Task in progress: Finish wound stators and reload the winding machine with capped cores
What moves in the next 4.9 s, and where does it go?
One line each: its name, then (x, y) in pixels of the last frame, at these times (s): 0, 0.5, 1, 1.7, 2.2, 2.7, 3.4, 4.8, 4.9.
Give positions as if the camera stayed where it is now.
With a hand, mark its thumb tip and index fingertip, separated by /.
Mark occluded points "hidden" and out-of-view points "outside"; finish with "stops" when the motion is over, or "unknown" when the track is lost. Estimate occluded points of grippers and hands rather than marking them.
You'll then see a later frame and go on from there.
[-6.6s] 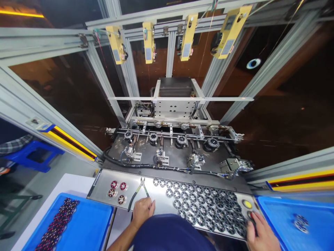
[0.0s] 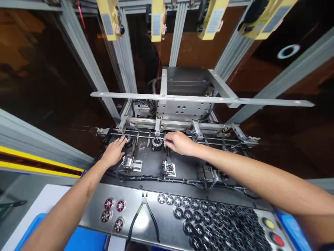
left hand: (123, 150)/(127, 139) (133, 151)/(132, 140) (157, 151)/(159, 142) (154, 155)/(158, 142) (188, 158)/(181, 148) (199, 161)/(198, 147) (196, 164)/(198, 147) (225, 163)/(235, 150) (225, 163)/(234, 150)

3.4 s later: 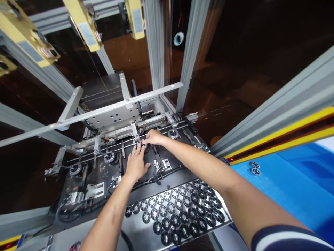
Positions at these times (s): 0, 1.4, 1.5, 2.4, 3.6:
left hand: (147, 162)/(145, 146) (171, 149)/(176, 134) (171, 149)/(176, 134) (170, 150)/(176, 133) (184, 161)/(186, 153)
right hand: (144, 141)/(146, 140) (178, 125)/(180, 125) stops

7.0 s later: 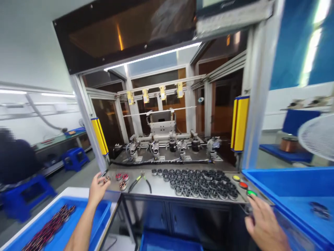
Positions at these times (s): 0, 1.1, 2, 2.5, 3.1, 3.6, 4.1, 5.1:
copper-wound stator: (105, 180) outside outside outside outside outside outside outside
left hand: (112, 177)/(104, 170) outside/(140, 224) outside/(152, 221) outside/(151, 227) outside/(165, 239) outside outside outside/(166, 247)
right hand: (248, 211)/(246, 192) outside outside outside outside outside outside outside

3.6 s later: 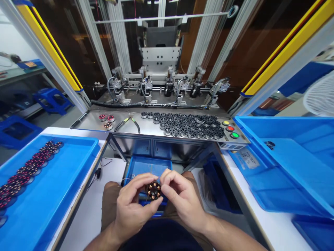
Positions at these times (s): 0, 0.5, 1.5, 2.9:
left hand: (159, 195)/(154, 179) (159, 195)/(156, 181) (159, 194)/(153, 175) (161, 205)/(158, 179)
right hand: (162, 183)/(165, 191) (161, 184)/(163, 189) (164, 184)/(166, 191) (166, 216)/(160, 190)

